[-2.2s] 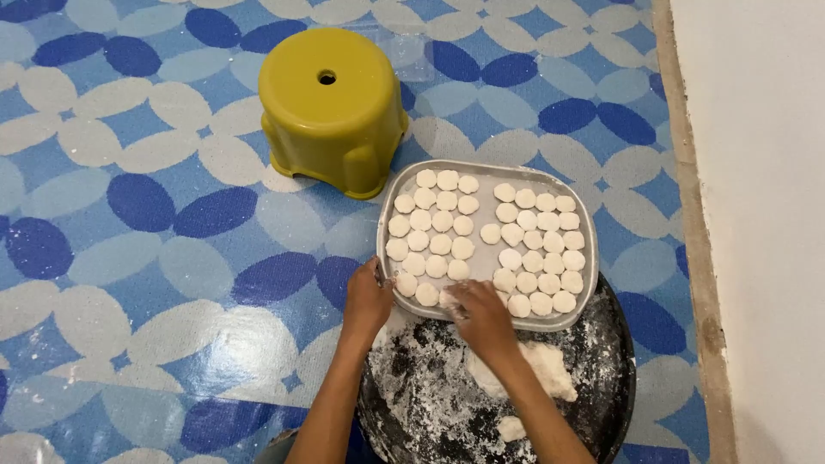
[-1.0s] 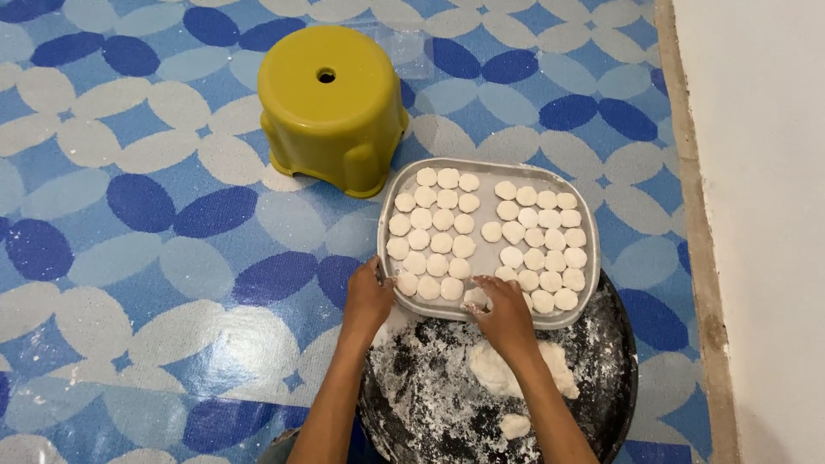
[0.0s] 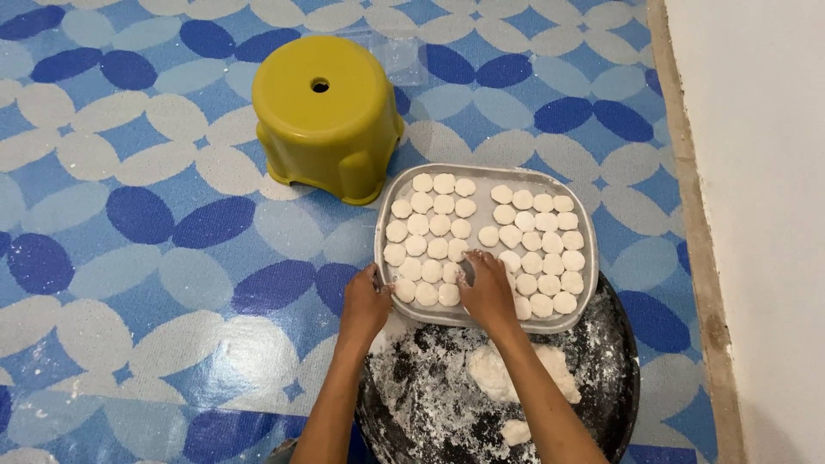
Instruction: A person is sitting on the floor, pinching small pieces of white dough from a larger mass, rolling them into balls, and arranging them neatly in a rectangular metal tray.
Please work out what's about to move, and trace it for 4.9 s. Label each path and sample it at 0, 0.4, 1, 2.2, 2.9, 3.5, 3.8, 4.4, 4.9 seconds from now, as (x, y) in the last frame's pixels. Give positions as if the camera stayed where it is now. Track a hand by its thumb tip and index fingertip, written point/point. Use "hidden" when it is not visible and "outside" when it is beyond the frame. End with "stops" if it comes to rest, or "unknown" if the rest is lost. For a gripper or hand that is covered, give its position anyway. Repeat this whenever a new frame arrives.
right hand: (459, 277)/(465, 258) (431, 262)/(425, 245) (448, 242)/(446, 226) (475, 223)/(471, 209) (449, 200)/(454, 179) (417, 222)/(422, 197) (461, 213)/(459, 192) (488, 216)/(505, 194) (493, 223)/(505, 205)

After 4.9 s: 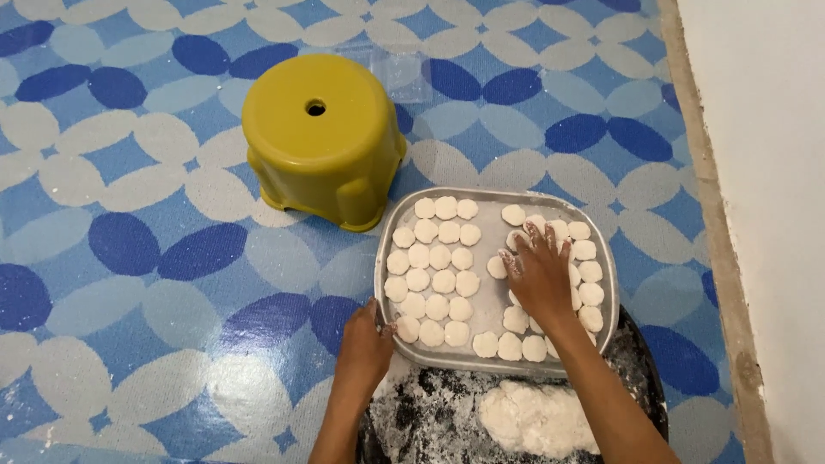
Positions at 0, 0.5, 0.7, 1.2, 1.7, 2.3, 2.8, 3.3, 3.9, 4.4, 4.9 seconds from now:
right hand: (504, 258)/(517, 238) (510, 265)/(512, 245) (498, 282)/(505, 254) (473, 307)/(467, 286) (474, 310)/(469, 287) (495, 355)/(488, 339) (454, 354)/(457, 331) (456, 344)/(463, 327) (441, 342)/(436, 319) (433, 351)/(440, 315) (475, 322)/(489, 296)

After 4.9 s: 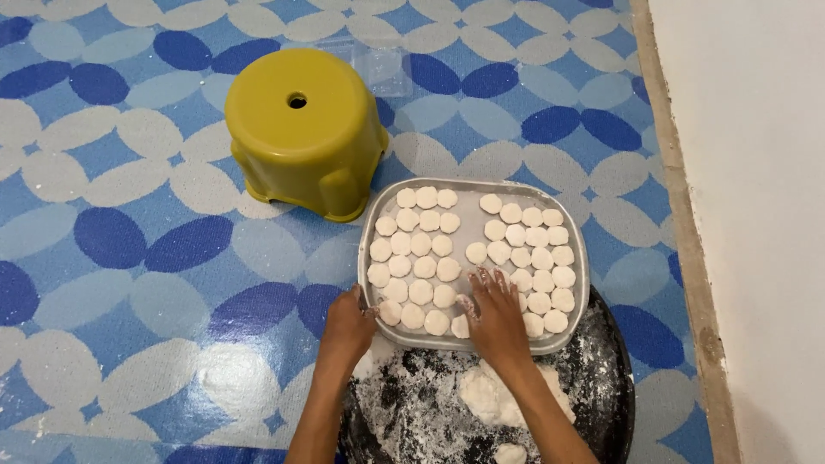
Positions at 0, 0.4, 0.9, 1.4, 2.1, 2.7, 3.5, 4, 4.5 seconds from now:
left hand: (375, 311)/(358, 293) (376, 311)/(357, 291) (373, 312)/(355, 292) (371, 311)/(352, 291) (369, 308)/(364, 296) (367, 347)/(371, 343) outside unknown
right hand: (458, 298)/(470, 275) (422, 295)/(427, 268) (426, 285)/(442, 260) (420, 298)/(422, 270) (501, 315)/(493, 291) (471, 453)/outside (509, 438)/(485, 434) outside/(484, 422) (501, 448)/(524, 398)

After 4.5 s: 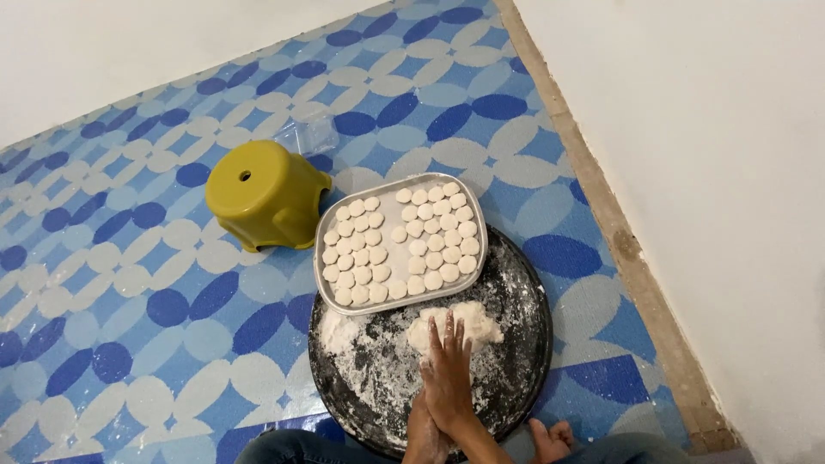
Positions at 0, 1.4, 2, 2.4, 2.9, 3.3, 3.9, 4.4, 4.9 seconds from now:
small lump of white dough: hidden hidden hidden (448, 379) (438, 379) (435, 380) (433, 382) (433, 376) (419, 372)
right hand: (426, 358)/(435, 318) (422, 358)/(433, 311) (445, 335)/(445, 311) (462, 389)/(453, 369) (447, 385)/(445, 367) (439, 394)/(438, 366) (443, 384)/(442, 372) (454, 379)/(453, 367) (454, 378)/(463, 341)

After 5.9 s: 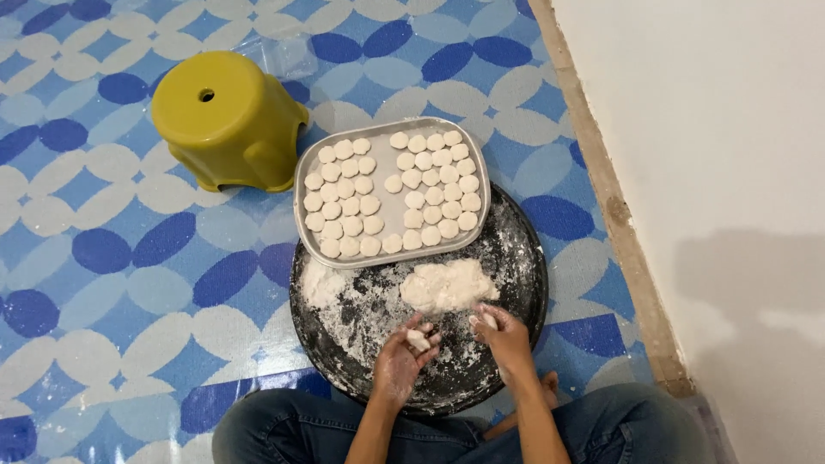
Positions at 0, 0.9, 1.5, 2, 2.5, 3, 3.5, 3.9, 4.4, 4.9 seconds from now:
small piece of white dough: (486, 318) (503, 302) (513, 306) (513, 308) (476, 322) (414, 357) (426, 385) (421, 379) (415, 371) (410, 363)
left hand: (404, 329)/(418, 312) (457, 354)/(461, 328) (458, 352)/(462, 331) (488, 311)/(488, 283) (443, 300)/(461, 285) (399, 333)/(416, 330) (427, 364)/(441, 341) (345, 340)/(387, 304) (373, 348)/(417, 328) (396, 344)/(412, 328)
right hand: (476, 324)/(478, 307) (499, 308)/(507, 297) (512, 317)/(519, 289) (507, 315)/(525, 292) (495, 335)/(492, 297) (442, 373)/(421, 328) (433, 343)/(424, 309) (398, 342)/(419, 302) (391, 349)/(416, 303) (427, 341)/(463, 306)

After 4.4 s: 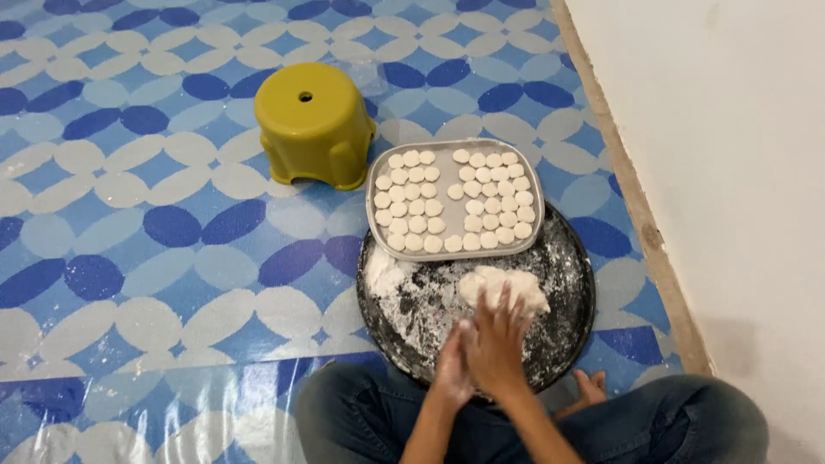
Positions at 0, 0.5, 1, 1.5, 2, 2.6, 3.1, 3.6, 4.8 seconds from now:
small piece of white dough: (473, 354) (469, 346) (486, 339) (455, 330) (468, 360) (479, 347) (466, 353) hidden (469, 349)
left hand: (447, 322)/(478, 315) (459, 326)/(472, 316) (496, 331)/(497, 301) (473, 329)/(459, 307) (479, 337)/(466, 301) (453, 318)/(480, 308) (457, 334)/(469, 320) (471, 339)/(481, 323) (460, 343)/(465, 337)
right hand: (459, 327)/(482, 291) (488, 326)/(522, 298) (534, 322)/(488, 317) (547, 294)/(517, 288) (503, 309)/(497, 289) (473, 325)/(508, 286) (498, 319)/(511, 292) (492, 322)/(488, 290) (542, 313)/(495, 301)

